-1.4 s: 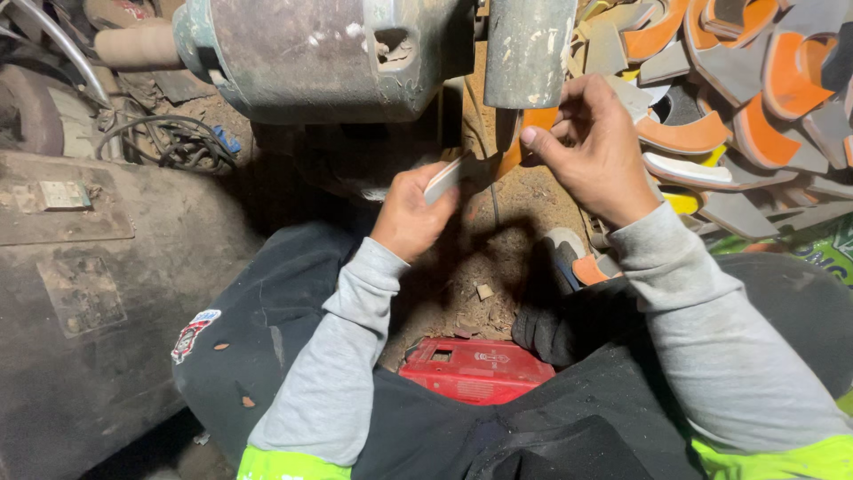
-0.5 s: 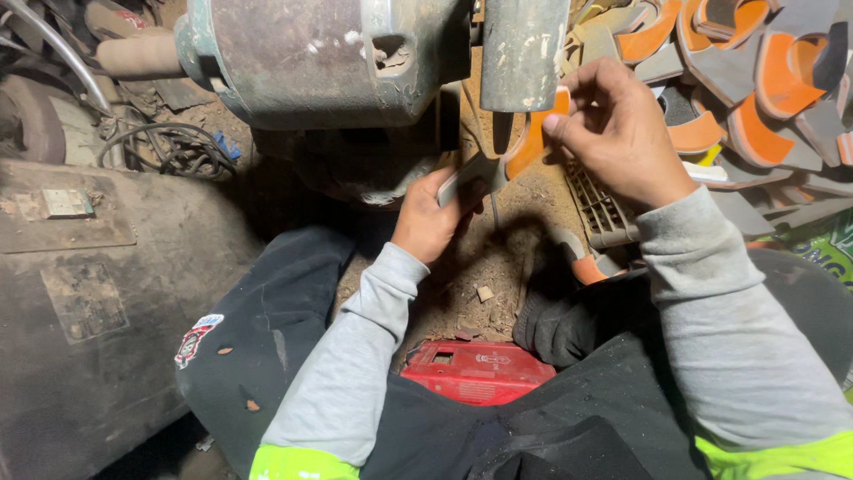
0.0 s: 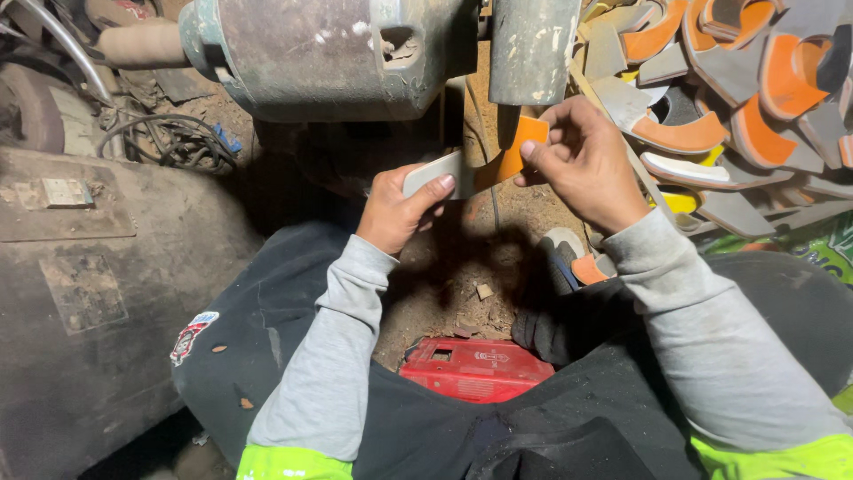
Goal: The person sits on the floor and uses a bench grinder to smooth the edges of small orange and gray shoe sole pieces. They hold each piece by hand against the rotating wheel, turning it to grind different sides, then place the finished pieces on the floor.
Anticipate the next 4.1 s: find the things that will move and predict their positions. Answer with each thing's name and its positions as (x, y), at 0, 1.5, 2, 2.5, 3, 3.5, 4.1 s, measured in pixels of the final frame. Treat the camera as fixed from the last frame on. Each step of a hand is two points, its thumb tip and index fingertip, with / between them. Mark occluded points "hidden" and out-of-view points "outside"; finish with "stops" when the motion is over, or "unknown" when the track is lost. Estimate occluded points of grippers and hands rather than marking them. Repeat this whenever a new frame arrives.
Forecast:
orange and gray curved sole piece: (480, 175) (491, 169) (455, 197) (504, 165) (507, 161) (480, 181) (475, 177)
left hand: (447, 180)/(447, 194) (443, 173)/(455, 158) (417, 183)/(421, 170) (458, 177)/(476, 171) (467, 174)/(489, 167) (443, 186)/(458, 181) (454, 183)/(457, 170)
right hand: (530, 147)/(542, 130) (537, 124)/(542, 137) (516, 197)/(516, 199) (559, 118)/(566, 132) (556, 98)/(562, 114) (530, 141)/(541, 153) (541, 167)/(541, 169)

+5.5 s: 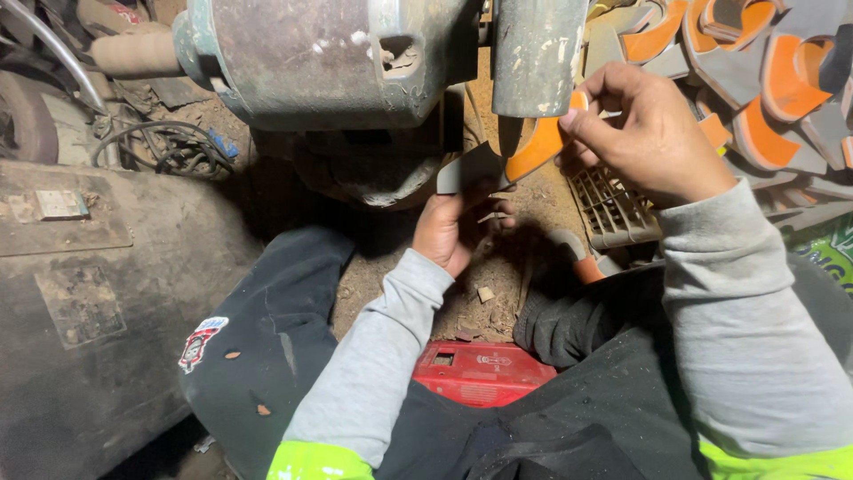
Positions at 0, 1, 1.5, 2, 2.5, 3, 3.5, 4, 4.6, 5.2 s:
orange and gray curved sole piece: (508, 167) (455, 201) (504, 175) (505, 163) (450, 197) (505, 174) (508, 164) (491, 170) (462, 193) (509, 164)
left hand: (477, 186)/(490, 174) (430, 197)/(442, 198) (475, 194)/(480, 171) (474, 185)/(483, 174) (423, 192)/(434, 190) (465, 189)/(482, 177) (478, 177)/(501, 172) (461, 183)/(482, 178) (437, 196)/(445, 191) (480, 181)/(501, 171)
right hand: (565, 117)/(573, 114) (519, 198)/(536, 201) (566, 145)/(570, 131) (551, 112)/(566, 106) (514, 205)/(524, 200) (562, 135)/(570, 136) (574, 103)/(579, 107) (549, 122)/(546, 114) (529, 198)/(535, 194) (569, 106)/(579, 105)

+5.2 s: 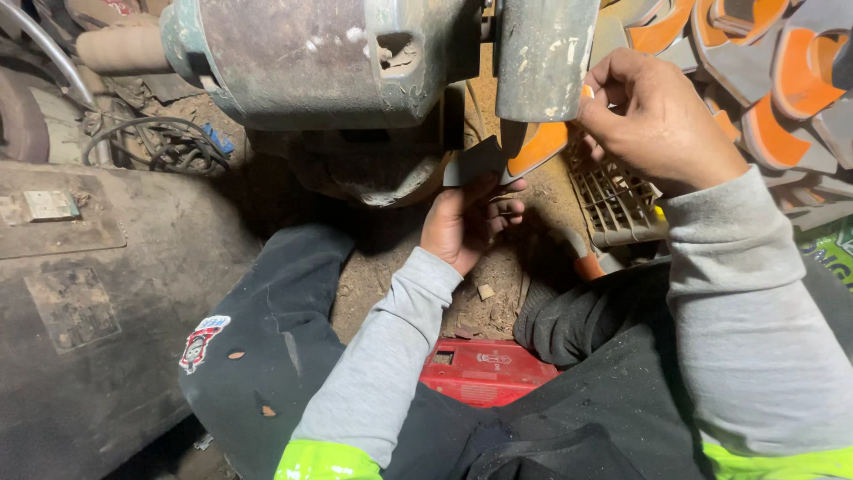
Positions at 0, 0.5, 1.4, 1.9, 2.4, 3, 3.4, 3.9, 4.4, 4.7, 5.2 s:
orange and gray curved sole piece: (510, 161) (509, 162) (455, 190) (497, 172) (511, 159) (479, 177) (463, 198) (482, 164) (465, 186) (511, 158) (476, 173)
left hand: (480, 178)/(502, 168) (476, 176)/(500, 165) (426, 181)/(433, 187) (465, 187)/(482, 177) (480, 173)/(505, 164) (452, 186)/(466, 178) (436, 199)/(447, 194) (459, 171)/(465, 180) (440, 188)/(448, 177) (480, 179)/(500, 170) (449, 181)/(456, 188)
right hand: (572, 102)/(583, 101) (572, 100)/(570, 98) (520, 190)/(536, 193) (570, 142)/(578, 141) (576, 95)/(582, 97) (538, 134)/(559, 138) (526, 186)/(540, 186) (556, 133)/(575, 134) (532, 185)/(538, 182) (580, 109)/(591, 102) (540, 142)/(545, 131)

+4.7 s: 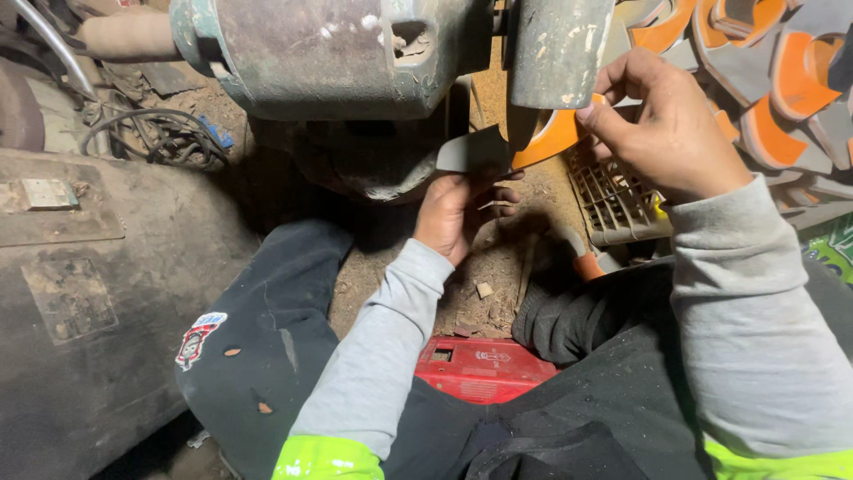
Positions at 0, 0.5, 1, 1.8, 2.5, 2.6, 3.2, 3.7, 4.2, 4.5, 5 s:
orange and gray curved sole piece: (513, 155) (478, 170) (475, 185) (512, 156) (478, 172) (478, 175) (452, 208) (462, 232) (572, 225) (756, 121) (734, 58)
left hand: (482, 176)/(501, 167) (450, 177)/(458, 185) (449, 204)/(457, 177) (481, 173)/(507, 165) (452, 175)/(467, 171) (449, 177)/(462, 170) (432, 201)/(436, 181) (437, 191)/(448, 192) (482, 233)/(486, 236) (470, 244)/(464, 243) (398, 217)/(402, 199)
right hand: (583, 107)/(594, 100) (543, 139)/(548, 128) (527, 198)/(527, 183) (581, 96)/(576, 108) (541, 136)/(545, 142) (535, 143)/(539, 151) (516, 235)/(523, 224) (525, 289)/(528, 283) (594, 247)/(577, 217) (732, 165)/(753, 147) (728, 113)/(770, 87)

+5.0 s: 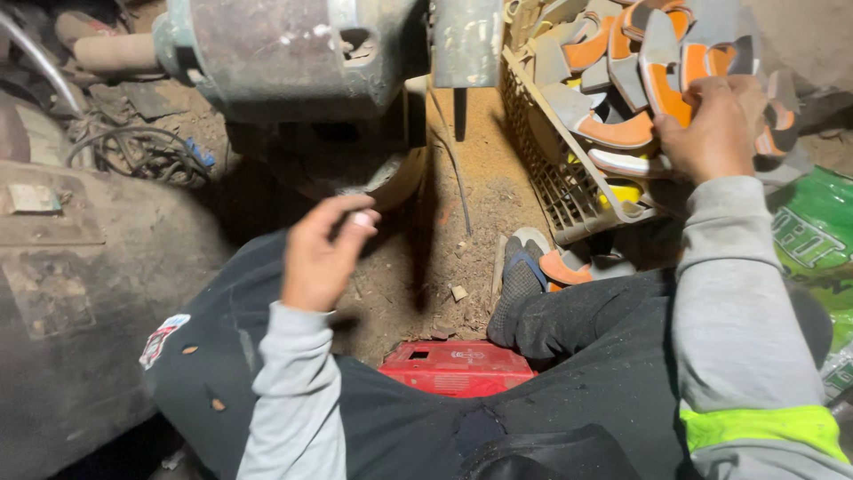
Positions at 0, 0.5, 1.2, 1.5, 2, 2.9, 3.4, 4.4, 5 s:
orange and gray curved sole piece: hidden hidden hidden (328, 364) (336, 323) (389, 299) stops
orange and gray curved sole piece: hidden hidden hidden hidden (353, 314) (438, 267) stops
white and gray curved sole piece: hidden hidden hidden hidden hidden hidden hidden (379, 294) (397, 248)
left hand: (366, 216)/(370, 200) (234, 387)/(218, 374) (304, 376)/(282, 360) (325, 367)/(300, 348) (377, 324)/(350, 293) (391, 332)/(364, 282) (393, 322)/(373, 277) (396, 297)/(386, 258) (218, 312)/(203, 295)
right hand: (664, 120)/(697, 97) (548, 208)/(538, 178) (508, 283)/(494, 262) (487, 279)/(485, 258) (487, 275)/(483, 254) (505, 261)/(504, 247) (504, 264)/(504, 249) (500, 261)/(486, 244) (470, 255)/(470, 234)

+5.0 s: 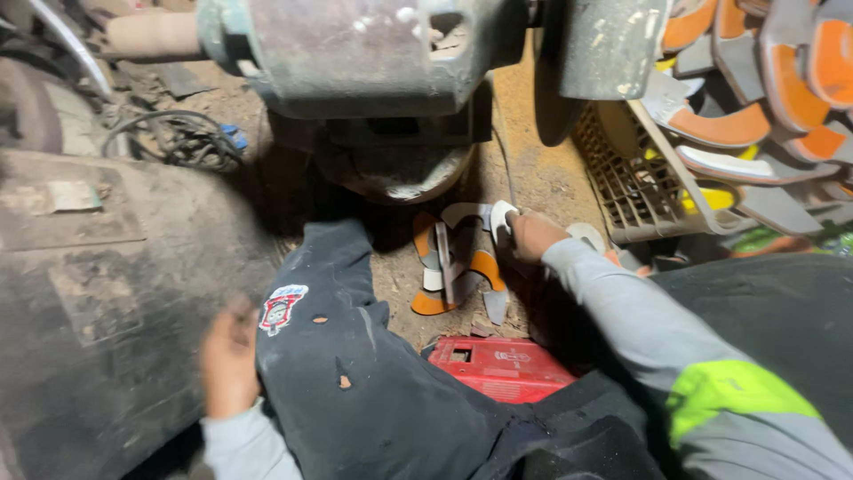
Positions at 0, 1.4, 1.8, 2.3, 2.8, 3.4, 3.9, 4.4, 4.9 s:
white and gray curved sole piece: (503, 221) (585, 165) (586, 163) (593, 157) (587, 166) (595, 164) (584, 169) (596, 171) (578, 163)
left hand: (258, 305)/(242, 286) (597, 219)/(599, 225) (604, 218)/(607, 221) (610, 206)/(620, 207) (601, 220)/(600, 223) (622, 197)/(630, 208) (601, 216)/(594, 216) (618, 190)/(618, 199) (575, 211)/(566, 209)
right hand: (512, 246)/(511, 224) (597, 163)/(592, 161) (573, 127)/(560, 124) (559, 107)/(548, 86) (575, 127)/(560, 109) (564, 102)/(555, 87) (566, 131)/(551, 117) (563, 88)/(549, 72) (589, 134)/(569, 126)

